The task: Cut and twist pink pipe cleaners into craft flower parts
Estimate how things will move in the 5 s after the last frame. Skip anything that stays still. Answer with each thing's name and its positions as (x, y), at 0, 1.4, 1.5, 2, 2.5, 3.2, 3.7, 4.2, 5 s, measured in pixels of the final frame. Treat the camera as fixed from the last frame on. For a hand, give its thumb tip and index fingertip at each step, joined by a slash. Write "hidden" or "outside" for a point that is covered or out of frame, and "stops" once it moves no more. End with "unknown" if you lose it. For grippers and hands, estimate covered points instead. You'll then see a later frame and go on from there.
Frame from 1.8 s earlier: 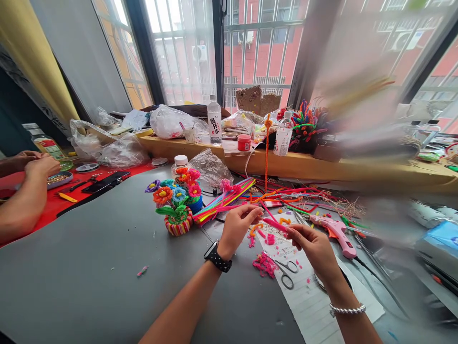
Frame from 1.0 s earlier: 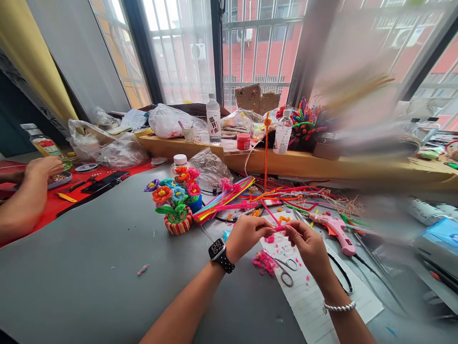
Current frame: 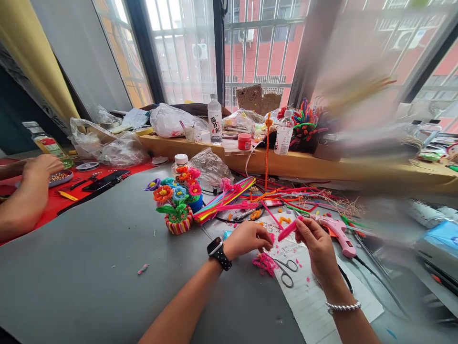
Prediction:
pink pipe cleaner: (288, 230) (245, 203) (244, 201) (248, 201) (256, 211) (258, 213) (263, 218) (255, 210) (262, 217)
pink pipe cleaner: (272, 215) (282, 208) (277, 209) (285, 214) (300, 222) (300, 217) (301, 220) (300, 222) (282, 227)
left hand: (276, 246)/(274, 247) (261, 208)/(255, 206) (257, 204)/(254, 205) (259, 205)/(257, 211) (270, 216)/(266, 222) (268, 218)/(270, 228) (274, 223)/(276, 235) (271, 215)/(273, 221) (278, 223)/(274, 213)
right hand: (296, 223)/(295, 225) (304, 220)/(301, 217) (300, 222)/(297, 219) (306, 223)/(305, 217) (322, 218)/(322, 217) (327, 219)/(326, 219) (312, 218)/(307, 213) (315, 219)/(309, 221) (285, 230)/(285, 232)

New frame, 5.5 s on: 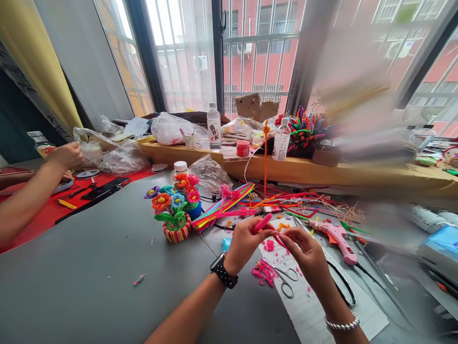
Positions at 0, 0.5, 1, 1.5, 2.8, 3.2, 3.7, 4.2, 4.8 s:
pink pipe cleaner: (262, 224) (254, 215) (253, 217) (250, 214) (270, 240) (276, 234) (277, 238) stops
pink pipe cleaner: (280, 237) (275, 232) (273, 231) (273, 229) (273, 243) (278, 236) stops
left hand: (276, 230)/(273, 232) (269, 224)/(264, 226) (266, 224)/(263, 226) (265, 221)/(260, 224) (275, 230)/(281, 242) (281, 241)/(280, 245) (272, 250)/(281, 250) (276, 249)/(283, 253) (273, 249)/(282, 247)
right hand: (282, 238)/(281, 237) (279, 243)/(275, 228) (282, 241)/(277, 236) (282, 240)/(281, 231) (282, 239)/(278, 234) (281, 238)/(283, 225) stops

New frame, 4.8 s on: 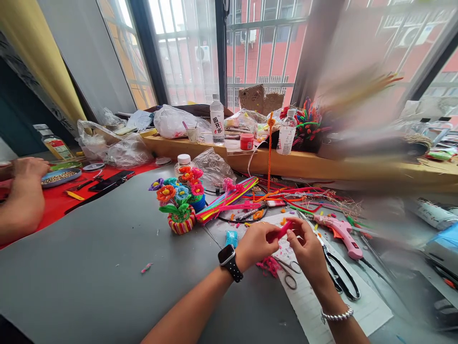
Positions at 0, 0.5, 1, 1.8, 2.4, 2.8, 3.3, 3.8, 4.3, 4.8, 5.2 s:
pink pipe cleaner: hidden hidden hidden hidden hidden hidden hidden hidden (244, 208) (282, 221) (290, 229)
pink pipe cleaner: hidden hidden hidden hidden hidden hidden hidden hidden (247, 210) (284, 222) (291, 230)
left hand: (277, 241)/(285, 240) (277, 239)/(279, 245) (277, 238)/(276, 242) (277, 236)/(277, 243) (284, 237)/(280, 241) (287, 234)/(282, 245) (291, 243)/(286, 250) (282, 240)/(277, 249) (233, 209)/(237, 211) (264, 227)/(264, 226) (282, 236)/(282, 236)
right hand: (288, 229)/(286, 221) (288, 229)/(286, 221) (288, 230)/(285, 221) (281, 232)/(284, 217) (285, 230)/(285, 219) (288, 228)/(289, 212) (288, 229)/(291, 209) (290, 231)/(289, 225) (288, 232)/(290, 222) (290, 226)/(288, 220) (282, 231)/(281, 234)

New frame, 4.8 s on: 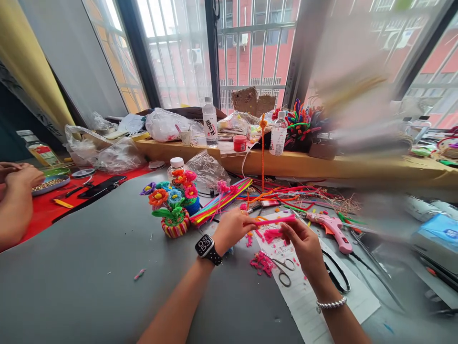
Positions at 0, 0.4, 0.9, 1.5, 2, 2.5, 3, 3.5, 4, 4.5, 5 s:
pink pipe cleaner: (276, 221) (282, 228) (291, 216) (286, 227) (285, 227) (294, 218) (281, 212) (292, 221) (292, 222) (276, 220) (271, 227)
pink pipe cleaner: (277, 222) (283, 229) (293, 218) (288, 228) (286, 229) (296, 220) (298, 253) (288, 260) stops
left hand: (258, 227)/(258, 227) (275, 235)/(275, 236) (252, 219)/(253, 224) (276, 233)/(277, 243) (271, 227)/(270, 216) (253, 214)/(254, 210) (271, 226)/(271, 234) (275, 234)/(276, 235) (271, 228)/(271, 228) (266, 220)/(265, 210) (265, 219)/(267, 214)
right hand: (283, 225)/(281, 220) (275, 231)/(274, 234) (307, 219)/(307, 219) (285, 224)/(286, 225) (286, 227)/(288, 226) (310, 217)/(310, 220) (305, 216)/(302, 225) (291, 221)/(286, 221) (294, 221)/(295, 220) (285, 227)/(281, 220) (282, 231)/(272, 223)

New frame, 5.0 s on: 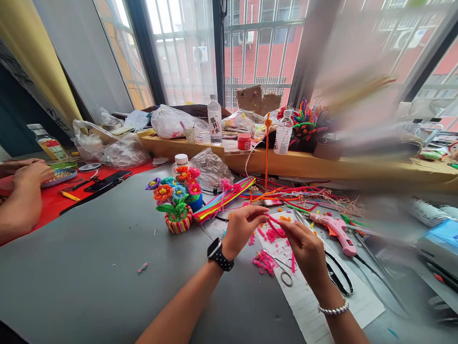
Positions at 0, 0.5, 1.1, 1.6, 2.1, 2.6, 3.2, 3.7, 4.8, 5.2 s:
pink pipe cleaner: (293, 261) (293, 261) (293, 261) (293, 261) (293, 261) (293, 261) (293, 261) (300, 244) (264, 202) (257, 201)
left hand: (268, 217)/(270, 212) (266, 216)/(266, 217) (265, 214)/(264, 215) (263, 212)/(262, 214) (265, 213)/(262, 216) (265, 214)/(260, 221) (256, 208)/(253, 214) (258, 209)/(257, 215) (257, 207)/(259, 213) (246, 211)/(247, 198)
right hand: (285, 230)/(276, 222) (278, 232)/(278, 216) (281, 231)/(273, 224) (284, 231)/(277, 227) (288, 227)/(282, 229) (289, 224)/(286, 230) (293, 226)/(298, 240) (298, 237)/(302, 249) (297, 228)/(288, 221) (287, 231)/(285, 229)

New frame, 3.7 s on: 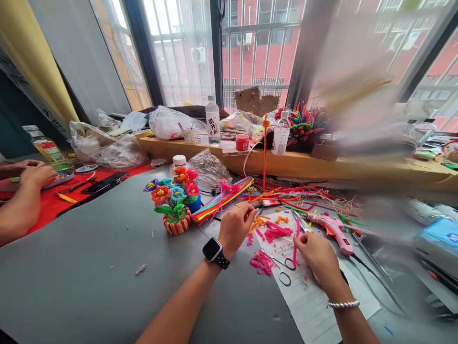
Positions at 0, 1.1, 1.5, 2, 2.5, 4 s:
pink pipe cleaner: (277, 227) (277, 227) (277, 227) (278, 218) (277, 219) (268, 220)
pink pipe cleaner: (296, 244) (259, 203) (254, 202) hidden hidden hidden
left hand: (256, 210)/(255, 216) (255, 208)/(257, 214) (244, 212)/(245, 198) (261, 216)/(262, 209) (252, 218)/(257, 217) (260, 215)/(258, 218)
right hand: (296, 237)/(300, 249) (295, 229)/(286, 222) (285, 232)/(283, 230) (287, 225)/(283, 226) (286, 225)/(282, 226) (286, 237)/(287, 239)

